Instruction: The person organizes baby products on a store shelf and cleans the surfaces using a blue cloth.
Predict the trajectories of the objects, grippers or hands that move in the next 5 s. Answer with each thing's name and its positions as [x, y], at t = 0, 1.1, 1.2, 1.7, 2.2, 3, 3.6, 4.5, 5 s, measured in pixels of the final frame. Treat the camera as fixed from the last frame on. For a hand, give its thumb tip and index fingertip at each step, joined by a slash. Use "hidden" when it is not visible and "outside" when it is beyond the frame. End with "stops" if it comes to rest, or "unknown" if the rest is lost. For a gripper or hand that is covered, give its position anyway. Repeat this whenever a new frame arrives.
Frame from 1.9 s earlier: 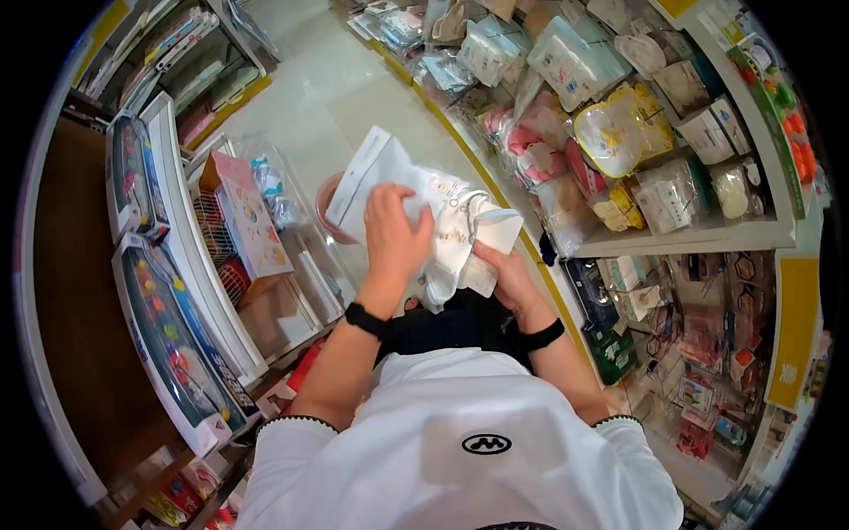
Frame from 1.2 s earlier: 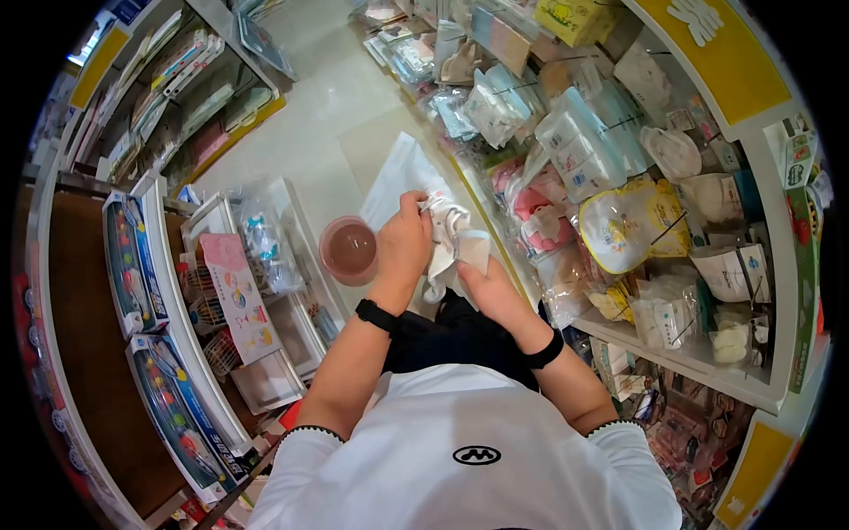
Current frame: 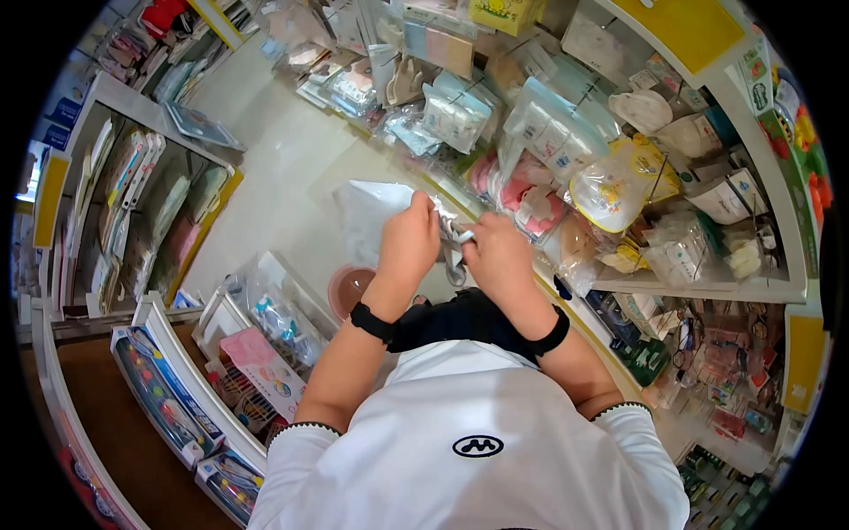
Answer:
clear plastic zip bag with white back: [378, 219] [413, 211] [400, 214] [409, 207] [409, 231] [369, 221] [423, 260] [406, 255] [404, 240]
white baby bib with blue trim on card: [452, 242] [444, 259] [447, 268] [446, 262] [447, 245] [421, 249] [428, 264] [420, 262] [413, 248]
left hand: [435, 213]/[429, 211] [434, 226]/[429, 224] [444, 231]/[439, 227] [420, 234]/[417, 223] [399, 247]/[396, 239] [413, 235]/[414, 228] [410, 223]/[408, 224] [412, 260]/[416, 254] [403, 242]/[410, 235]
right hand: [465, 241]/[470, 234] [443, 272]/[455, 251] [454, 268]/[465, 257] [458, 243]/[460, 242] [474, 233]/[469, 231] [429, 259]/[425, 255] [440, 258]/[451, 240] [429, 246]/[435, 247] [425, 238]/[427, 234]

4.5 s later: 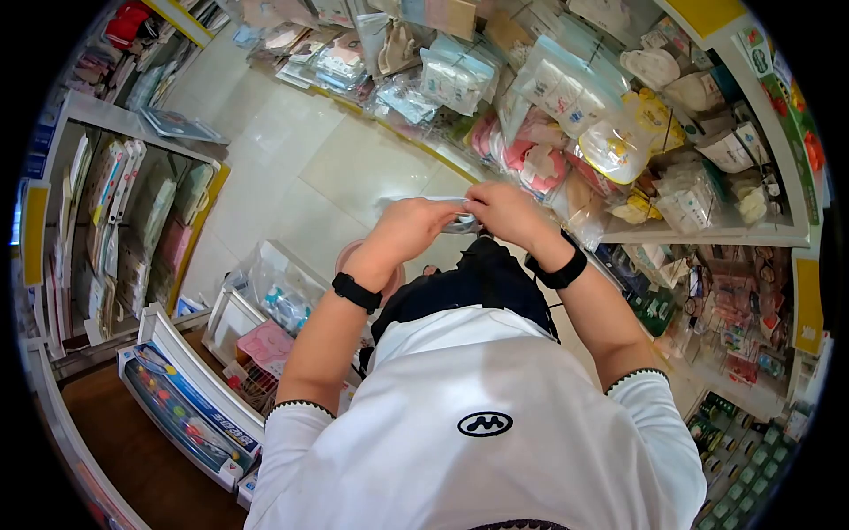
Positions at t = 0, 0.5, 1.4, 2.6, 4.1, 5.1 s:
clear plastic zip bag with white back: [444, 215] [442, 199] [454, 174] [451, 190] [461, 217] [431, 216]
white baby bib with blue trim on card: [460, 221] [453, 207] hidden [454, 190] [465, 222] [442, 214]
left hand: [453, 219]/[455, 213] [444, 201]/[450, 192] [441, 183]/[439, 179] [409, 196]/[411, 182] [448, 163]/[448, 168] [418, 169]/[419, 175]
right hand: [468, 203]/[472, 205] [463, 195]/[464, 192] [447, 195]/[458, 196] [497, 187]/[484, 192] [500, 191]/[500, 186] [473, 186]/[466, 188]

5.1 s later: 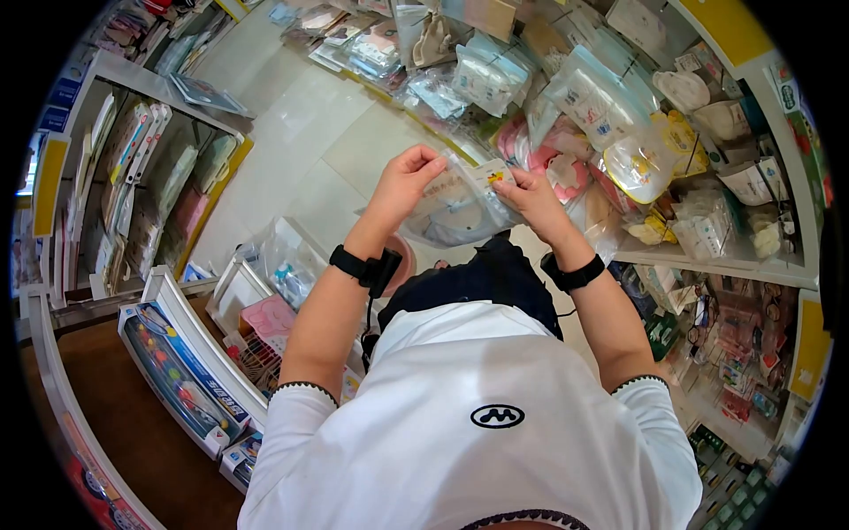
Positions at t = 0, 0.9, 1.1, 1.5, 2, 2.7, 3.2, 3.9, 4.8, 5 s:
clear plastic zip bag with white back: [451, 208] [454, 211] [452, 215] [447, 216] [457, 219] [445, 189] [422, 158] [405, 165] [440, 180] [444, 179]
white baby bib with blue trim on card: [462, 208] [479, 214] [478, 218] [458, 218] [485, 224] [481, 208] [478, 199] [469, 200] stops
left hand: [443, 160]/[444, 166] [424, 176]/[425, 176] [427, 182]/[427, 183] [433, 176]/[426, 180] [450, 167]/[449, 174] [430, 135]/[425, 136] [409, 186]/[423, 192] [400, 175]/[422, 173] [449, 207]/[457, 208] [445, 216]/[453, 222]
right hand: [495, 183]/[488, 185] [535, 190]/[526, 178] [539, 200]/[528, 190] [491, 204]/[487, 202] [516, 222]/[515, 216] [521, 195]/[515, 186] [517, 193]/[505, 184] [515, 216]/[507, 207] [509, 195]/[500, 191] [522, 185]/[502, 190]

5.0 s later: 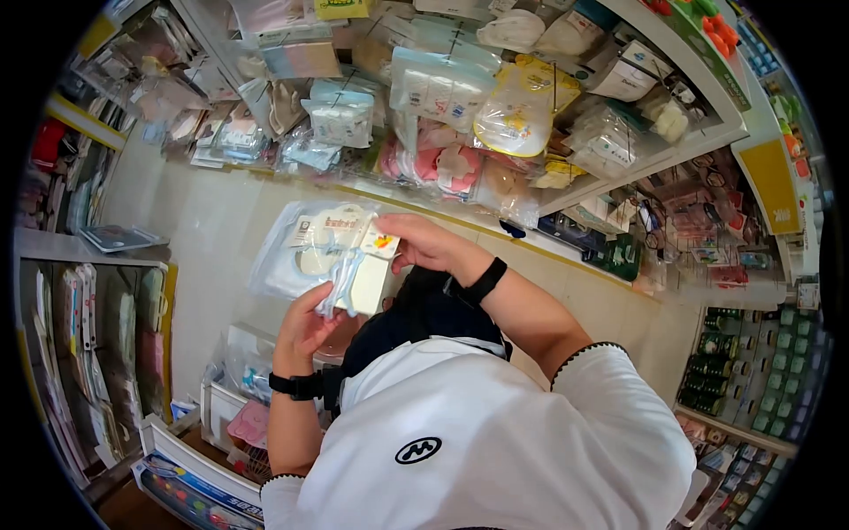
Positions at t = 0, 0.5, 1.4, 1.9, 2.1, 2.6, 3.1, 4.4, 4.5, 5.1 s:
clear plastic zip bag with white back: [312, 249] [325, 278] [339, 272] [342, 265] [341, 260] [356, 268] [313, 259] [422, 238] [430, 237] [453, 194]
white baby bib with blue trim on card: [342, 254] [353, 298] [345, 277] [337, 269] [339, 262] [354, 272] [273, 284] [439, 269] [451, 268] [466, 218]
left hand: [328, 280]/[340, 281] [333, 331]/[337, 319] [304, 314]/[321, 327] [297, 289]/[295, 274] [307, 285]/[289, 254] [346, 290]/[331, 270] [293, 289]/[285, 277] [414, 264]/[416, 263] [424, 268]/[424, 267] [435, 259]/[430, 258]
right hand: [380, 218]/[369, 230] [399, 272]/[406, 287] [401, 255]/[412, 273] [392, 235]/[405, 249] [392, 233]/[404, 245] [375, 257]/[386, 272] [353, 253]/[352, 271] [460, 254]/[453, 250] [469, 251]/[461, 248] [473, 220]/[473, 213]

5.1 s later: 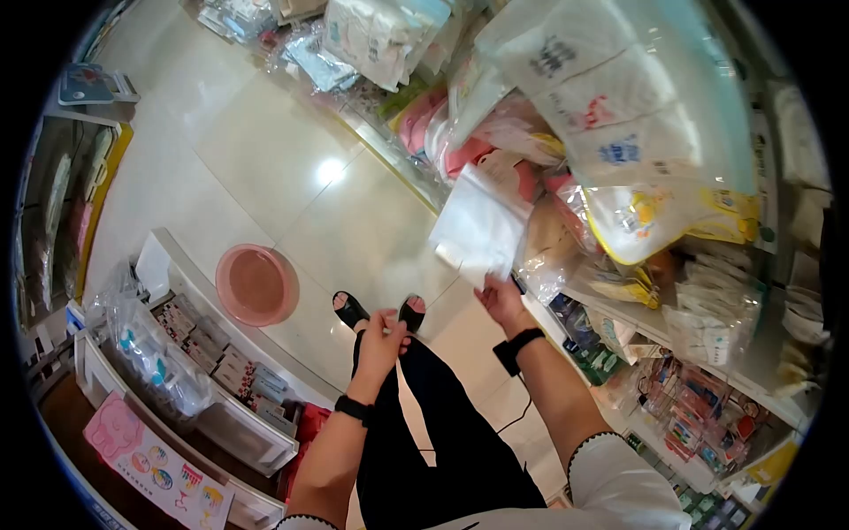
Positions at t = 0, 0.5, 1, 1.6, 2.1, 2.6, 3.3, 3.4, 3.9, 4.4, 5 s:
clear plastic zip bag with white back: [480, 225] [482, 211] [384, 298] [387, 283] [364, 272] [360, 269] [299, 251] [294, 250] [289, 222] [330, 181] [312, 185]
white baby bib with blue trim on card: [478, 269] [437, 304] [396, 338] [393, 317] [374, 305] [369, 303] [324, 290] [319, 286] [315, 254] [348, 209] [326, 217]
blue cloth: [516, 283] [516, 283] [516, 283] [514, 259] [491, 215] [424, 193] [400, 191] [394, 225] [412, 182] [427, 202] hidden
left hand: [404, 325]/[398, 315] [405, 336]/[400, 325] [377, 318]/[373, 314] [374, 303]/[372, 302] [355, 295]/[356, 296] [350, 296]/[350, 295] [288, 287]/[288, 280] [284, 282]/[284, 275] [286, 247]/[286, 241] [325, 194]/[329, 188] [305, 203]/[305, 199]
right hand: [486, 278]/[491, 266] [481, 252]/[481, 247] [463, 315]/[466, 305] [512, 261]/[526, 264] [484, 221]/[500, 223] [442, 208]/[450, 197] [418, 207]/[410, 198] [415, 219]/[406, 211] [431, 199]/[422, 188] [450, 215]/[442, 201] [431, 157]/[442, 148]

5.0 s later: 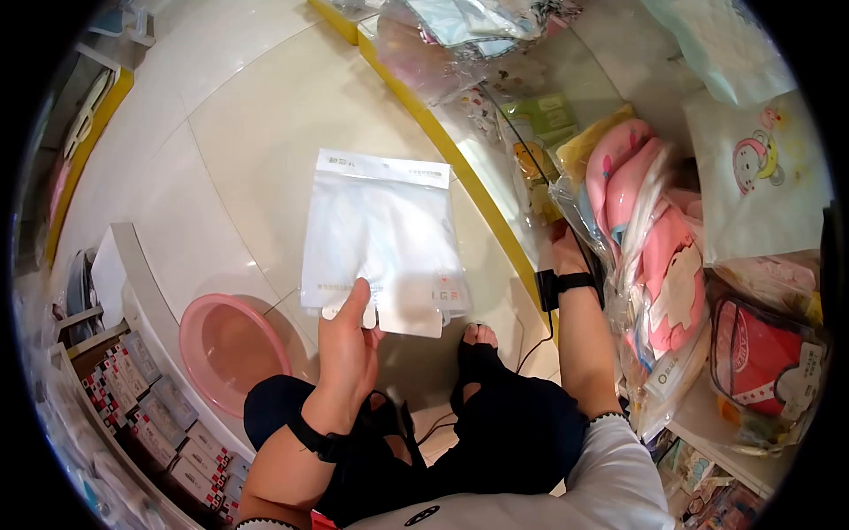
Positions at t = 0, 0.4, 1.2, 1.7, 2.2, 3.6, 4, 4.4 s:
clear plastic zip bag with white back: [382, 238] [383, 241] [364, 244] [377, 243] [332, 235] [262, 261] [267, 215] [243, 233]
white baby bib with blue trim on card: [406, 322] [407, 331] [388, 337] [398, 335] [363, 317] hidden hidden hidden
yellow-topped package of baby items: [537, 146] [537, 146] [537, 146] [525, 104] [503, 158] [329, 233] [313, 242] [302, 254]
packaged white cartoon-print cloth: [480, 113] [480, 113] [480, 113] [480, 113] [457, 190] [423, 216] stops
left hand: [362, 281]/[359, 264] [360, 284]/[360, 269] [342, 296]/[341, 281] [353, 290]/[353, 276] [310, 280]/[307, 265] [306, 295]/[317, 278] [326, 296]/[323, 288] [283, 298]/[283, 293]
right hand: [558, 220]/[572, 210] [559, 209]/[570, 198] [527, 147]/[535, 138] [524, 133]/[525, 128] [513, 208]/[507, 200] [378, 284]/[350, 251] [356, 334]/[327, 296] [444, 225]/[467, 207]

